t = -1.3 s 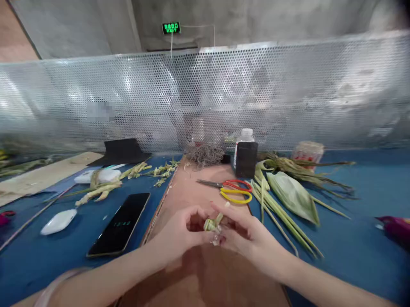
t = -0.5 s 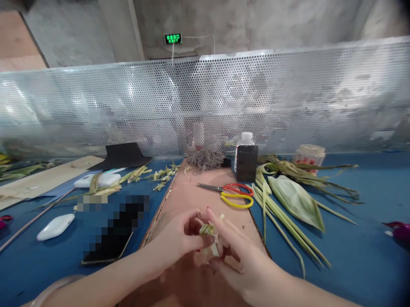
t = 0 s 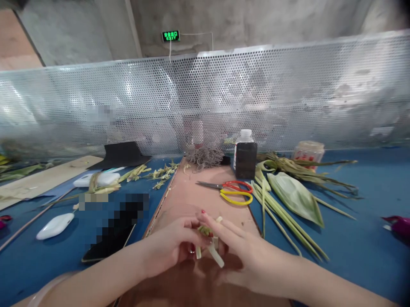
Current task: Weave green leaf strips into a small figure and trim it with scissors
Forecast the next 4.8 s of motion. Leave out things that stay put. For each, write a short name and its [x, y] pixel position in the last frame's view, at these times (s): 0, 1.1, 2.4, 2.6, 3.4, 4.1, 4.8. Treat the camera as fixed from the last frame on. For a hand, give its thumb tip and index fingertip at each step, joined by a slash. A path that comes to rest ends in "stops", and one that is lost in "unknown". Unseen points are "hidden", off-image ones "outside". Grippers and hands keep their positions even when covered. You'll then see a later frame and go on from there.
small woven leaf figure: [207, 235] [212, 235] [219, 236] [218, 236] [215, 235] [215, 241] [214, 230]
left hand: [211, 248]/[218, 236] [220, 246]/[221, 243] [216, 232]/[221, 241] [221, 249]/[225, 240] [216, 243]/[222, 231] [221, 255]/[222, 243] [215, 232]/[219, 235]
right hand: [220, 278]/[201, 215] [207, 254]/[204, 230] [215, 237]/[226, 247] [219, 235]/[227, 247] [223, 244]/[202, 217] [224, 242]/[210, 240] [219, 237]/[218, 242]

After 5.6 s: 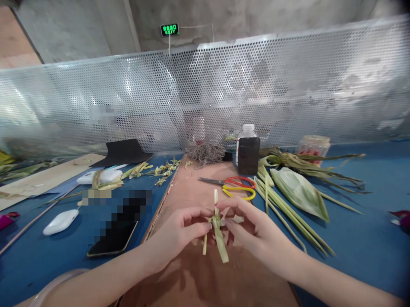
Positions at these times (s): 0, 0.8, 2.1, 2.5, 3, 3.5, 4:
small woven leaf figure: [217, 223] [205, 205] [209, 211] stops
long green leaf strip: [267, 199] [267, 199] [260, 234] [226, 260] [219, 261] [212, 265] [215, 269]
left hand: [214, 225]/[220, 218] [209, 213]/[208, 204] [197, 209]/[201, 198] [214, 218]/[212, 228] [210, 221]/[209, 231] [217, 238]/[210, 250] [219, 235]/[216, 249]
right hand: [225, 221]/[216, 212] [265, 174]/[259, 174] [233, 190]/[246, 203] [213, 232]/[231, 241] [211, 229]/[223, 242] [214, 228]/[219, 236] [215, 232]/[215, 234]

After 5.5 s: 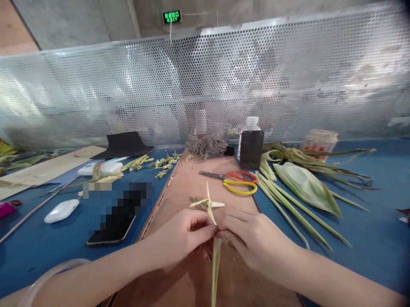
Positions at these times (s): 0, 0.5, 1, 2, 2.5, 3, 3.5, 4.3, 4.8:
long green leaf strip: [216, 267] [207, 263] [208, 260] [231, 264] [224, 261] [227, 257] [229, 249] [239, 242] [242, 243]
left hand: [220, 228]/[217, 246] [216, 222]/[211, 238] [216, 223]/[213, 239] [220, 224]/[219, 239] [224, 226]/[220, 239] [216, 215]/[216, 221] [208, 200]/[210, 208] [209, 202]/[208, 209] [214, 215]/[211, 227]
right hand: [223, 231]/[220, 240] [222, 226]/[215, 236] [223, 226]/[218, 237] [226, 230]/[227, 243] [223, 221]/[218, 222] [215, 223]/[220, 238] [218, 229]/[218, 235] [216, 220]/[219, 234] [215, 219]/[215, 239]

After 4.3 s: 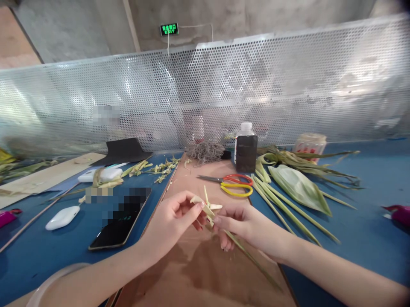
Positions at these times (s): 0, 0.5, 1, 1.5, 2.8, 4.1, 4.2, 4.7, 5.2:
long green leaf strip: [234, 240] [237, 241] [238, 243] [230, 241] [218, 253] [204, 243] [203, 243] [201, 248] [197, 244]
left hand: [206, 204]/[206, 210] [211, 216]/[209, 228] [209, 217]/[205, 238] [198, 211]/[200, 226] [215, 251]/[209, 263] [213, 222]/[207, 237] [214, 221]/[211, 236] [211, 225]/[207, 241] [211, 219]/[208, 236]
right hand: [213, 220]/[216, 234] [211, 220]/[213, 239] [211, 222]/[209, 242] [221, 236]/[213, 240] [237, 257]/[218, 245] [213, 215]/[215, 224] [214, 215]/[215, 225] [216, 213]/[222, 225] [216, 216]/[211, 220]

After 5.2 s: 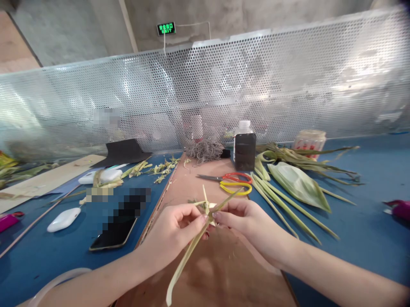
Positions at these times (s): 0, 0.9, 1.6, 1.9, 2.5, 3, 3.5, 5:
long green leaf strip: [194, 243] [205, 254] [220, 262] [210, 261] [209, 259] [210, 260] stops
left hand: [209, 218]/[206, 235] [207, 215]/[209, 219] [204, 209]/[208, 217] [208, 216]/[202, 227] [208, 216]/[204, 227] [206, 215]/[209, 223] [209, 219]/[209, 229] [213, 222]/[207, 215]
right hand: [213, 215]/[208, 219] [214, 237]/[210, 242] [219, 242]/[208, 251] [203, 232]/[213, 241] [213, 229]/[209, 244] [213, 232]/[219, 246] [212, 225]/[212, 228] [214, 212]/[213, 214]

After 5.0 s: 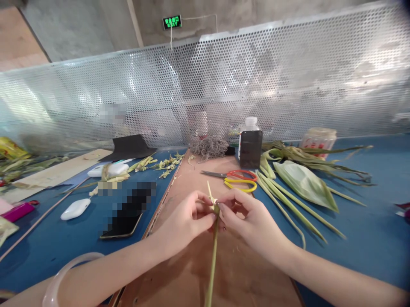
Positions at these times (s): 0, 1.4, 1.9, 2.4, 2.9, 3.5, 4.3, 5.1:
long green leaf strip: [214, 254] [200, 250] [201, 255] [199, 259] [198, 263] [188, 267] [220, 224] [219, 234]
left hand: [218, 215]/[212, 209] [218, 221]/[222, 209] [221, 232]/[226, 222] [221, 237]/[226, 237] [223, 241]/[225, 245] [229, 252]/[236, 237] [221, 228]/[222, 210] [228, 239]/[228, 229]
right hand: [219, 206]/[217, 209] [227, 202]/[221, 203] [226, 209]/[228, 215] [226, 216]/[223, 221] [222, 214]/[217, 219] [225, 205]/[222, 211] [236, 193]/[236, 198] [269, 163]/[266, 169]

